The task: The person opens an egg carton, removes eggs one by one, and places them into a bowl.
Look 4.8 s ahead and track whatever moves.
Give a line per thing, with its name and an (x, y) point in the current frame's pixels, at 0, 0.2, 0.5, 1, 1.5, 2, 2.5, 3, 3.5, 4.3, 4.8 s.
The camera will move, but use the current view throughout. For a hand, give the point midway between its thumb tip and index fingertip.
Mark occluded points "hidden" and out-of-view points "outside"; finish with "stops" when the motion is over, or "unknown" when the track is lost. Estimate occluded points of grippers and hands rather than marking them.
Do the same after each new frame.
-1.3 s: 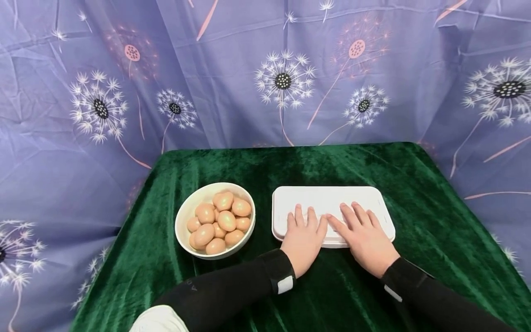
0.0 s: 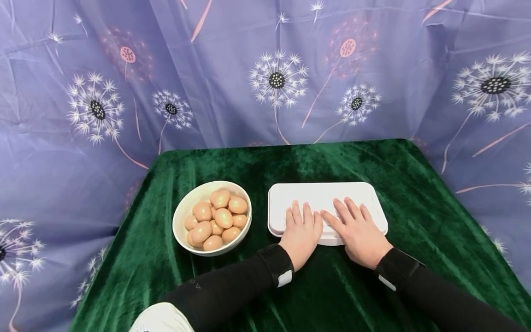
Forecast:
pink plastic egg carton: (327, 213) (327, 212) (327, 213) (327, 212) (330, 207) (330, 204) (327, 187) stops
left hand: (318, 220) (318, 219) (317, 220) (313, 222) (311, 211) (312, 181) (309, 141) (311, 149) (302, 142) (305, 152) (298, 145)
right hand: (337, 225) (336, 224) (338, 223) (340, 224) (348, 239) (344, 245) (344, 243) (341, 240) (341, 243) (342, 237) (341, 245)

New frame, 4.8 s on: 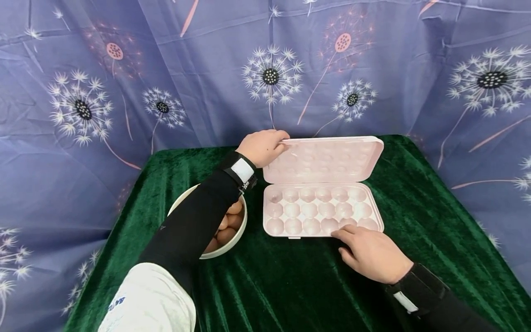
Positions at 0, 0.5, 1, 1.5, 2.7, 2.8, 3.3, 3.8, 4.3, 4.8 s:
left hand: (292, 143) (285, 133) (287, 138) (290, 139) (290, 150) (290, 150) (291, 151) (289, 148) (247, 169) (202, 213)
right hand: (337, 245) (338, 245) (339, 243) (338, 244) (334, 240) (335, 240) (335, 237) (335, 236) (299, 228) (242, 215)

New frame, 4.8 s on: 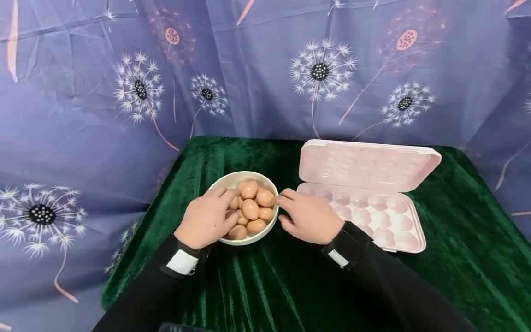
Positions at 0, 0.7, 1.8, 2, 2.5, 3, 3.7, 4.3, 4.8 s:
brown egg: hidden (229, 215) (301, 209) (301, 210) (306, 221) stops
left hand: (241, 203) (236, 215) (307, 210) (306, 211) (286, 207) (273, 204) (258, 207) (257, 210) (258, 206)
right hand: (280, 210) (276, 207) (303, 211) (303, 212) (308, 220) (309, 216) (304, 212) stops

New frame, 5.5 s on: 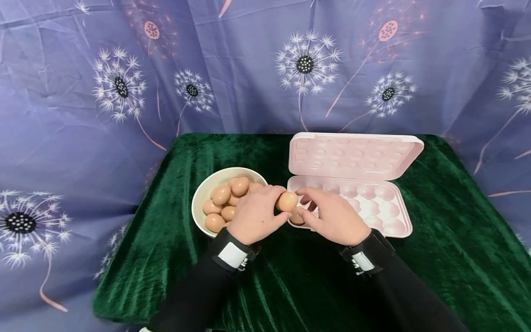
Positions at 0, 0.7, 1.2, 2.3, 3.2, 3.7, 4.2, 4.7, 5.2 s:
brown egg: (287, 201) (309, 211) (316, 215) (314, 218) hidden hidden (314, 218) stops
brown egg: (256, 188) (256, 188) (256, 188) (256, 188) (259, 194) (255, 191) (275, 196) (305, 206) (319, 210)
left hand: (290, 205) (309, 215) (304, 207) (267, 185) (261, 194) (259, 193) (280, 196) (309, 206) (321, 211)
right hand: (300, 202) (309, 210) (319, 215) (312, 208) (308, 208) (307, 208) (304, 200) (306, 202) (316, 210)

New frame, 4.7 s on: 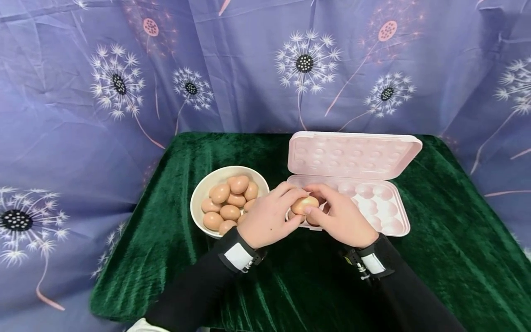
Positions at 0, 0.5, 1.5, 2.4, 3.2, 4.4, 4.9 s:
brown egg: (304, 205) (318, 209) (333, 219) hidden hidden hidden hidden
brown egg: (239, 184) (239, 184) (239, 184) (239, 184) (237, 183) (274, 189) (300, 203)
left hand: (308, 205) (320, 210) (312, 212) (277, 192) (245, 179) (280, 189) (307, 204)
right hand: (306, 201) (315, 209) (336, 213) (313, 206) (304, 207) (307, 199) (308, 197)

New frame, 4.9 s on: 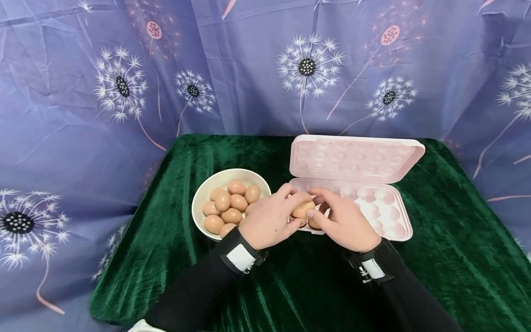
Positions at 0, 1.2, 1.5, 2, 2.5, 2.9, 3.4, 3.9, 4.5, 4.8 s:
brown egg: (303, 208) (361, 217) (361, 221) (355, 223) hidden hidden hidden hidden hidden hidden
brown egg: (222, 200) (222, 200) (222, 200) (222, 200) hidden hidden hidden (220, 196) (232, 188) (246, 193)
left hand: (309, 209) (308, 207) (301, 207) (289, 203) (262, 199) (247, 194) (230, 186) (242, 196) (240, 188) (254, 190)
right hand: (311, 202) (356, 218) (358, 220) (358, 217) (343, 210) (334, 210) (329, 212) stops

